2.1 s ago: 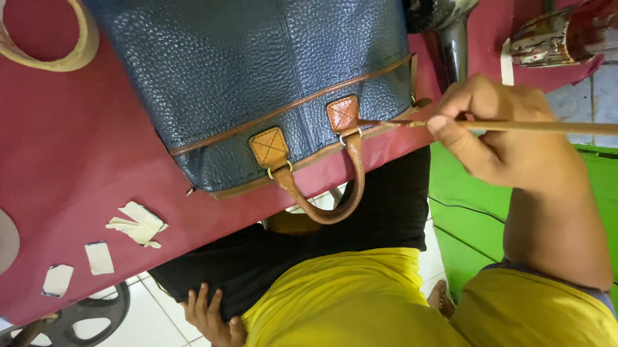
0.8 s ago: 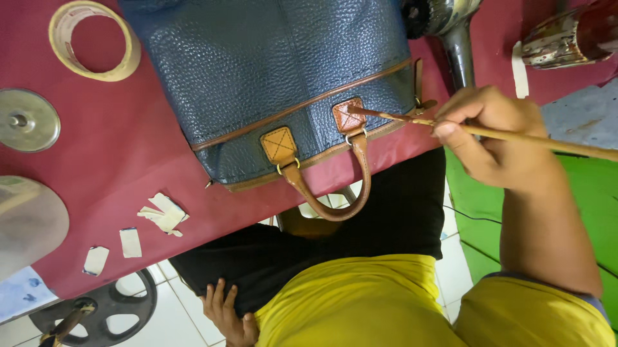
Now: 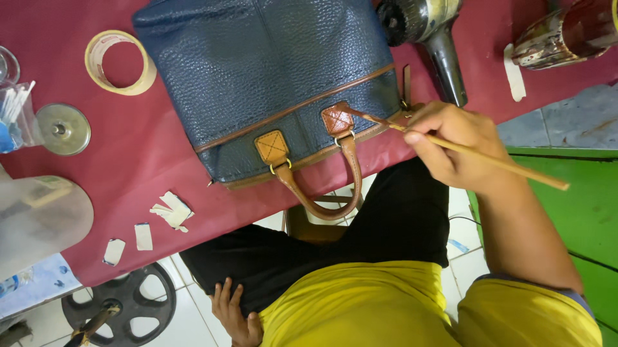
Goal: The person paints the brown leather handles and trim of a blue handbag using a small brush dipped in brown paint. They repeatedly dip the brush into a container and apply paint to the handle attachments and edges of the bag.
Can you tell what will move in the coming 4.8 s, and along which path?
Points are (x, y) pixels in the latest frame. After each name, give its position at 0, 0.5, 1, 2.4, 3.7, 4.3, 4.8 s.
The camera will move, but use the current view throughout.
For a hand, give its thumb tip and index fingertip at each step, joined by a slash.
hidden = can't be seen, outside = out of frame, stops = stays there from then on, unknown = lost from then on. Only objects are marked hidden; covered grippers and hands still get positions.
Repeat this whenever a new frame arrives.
thin wooden paintbrush: (455, 147) (456, 154) (460, 157) (465, 176) (469, 177) (463, 176) (474, 175)
right hand: (410, 142)/(419, 139) (414, 144)/(421, 144) (418, 148)/(426, 147) (418, 166)/(426, 165) (414, 164)/(424, 167) (409, 165)/(418, 166) (423, 160)/(432, 165)

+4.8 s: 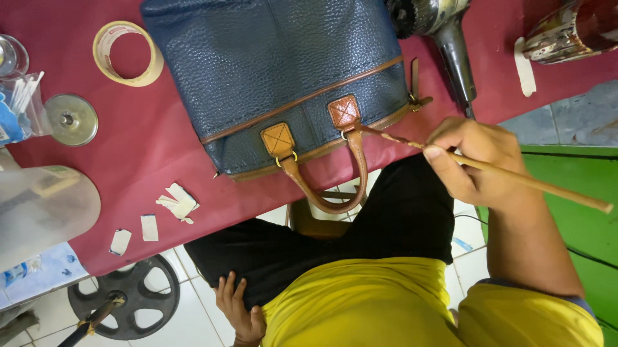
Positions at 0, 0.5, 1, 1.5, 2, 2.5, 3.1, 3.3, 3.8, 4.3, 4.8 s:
thin wooden paintbrush: (483, 167) (476, 156) (455, 154) (450, 159) (442, 160) (438, 160) (458, 161) (468, 165) outside outside outside
left hand: (255, 313)/(245, 286) (254, 314)/(245, 286) (255, 313)/(245, 286) (255, 313)/(246, 285) (255, 313)/(246, 285) (255, 313)/(246, 285) (255, 313)/(246, 284) (255, 312)/(246, 284) (261, 303)/(244, 271) (261, 271)/(252, 252) (270, 294)/(256, 270)
right hand: (431, 152)/(440, 157) (433, 143)/(442, 149) (417, 142)/(420, 142) (416, 145)/(422, 147) (410, 147)/(415, 149) (403, 149)/(409, 152) (419, 148)/(426, 150) (424, 148)/(434, 153) outside outside outside

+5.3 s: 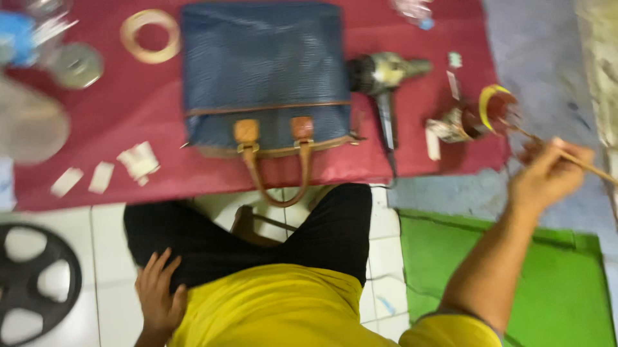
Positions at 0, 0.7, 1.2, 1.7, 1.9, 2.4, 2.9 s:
thin wooden paintbrush: (562, 154) (499, 170) (515, 171) (511, 169) (508, 168) (520, 218) (356, 183)
left hand: (186, 288)/(180, 262) (188, 282)/(179, 251) (186, 285)/(179, 258) (187, 286)/(181, 260) (186, 287)/(180, 261) (192, 268)/(185, 237) (186, 227)/(186, 208)
right hand: (561, 147)/(560, 154) (501, 161)/(499, 168) (517, 163)/(514, 169) (514, 164)/(513, 170) (508, 164)/(513, 167) (527, 222)/(523, 218) (361, 189)/(364, 185)

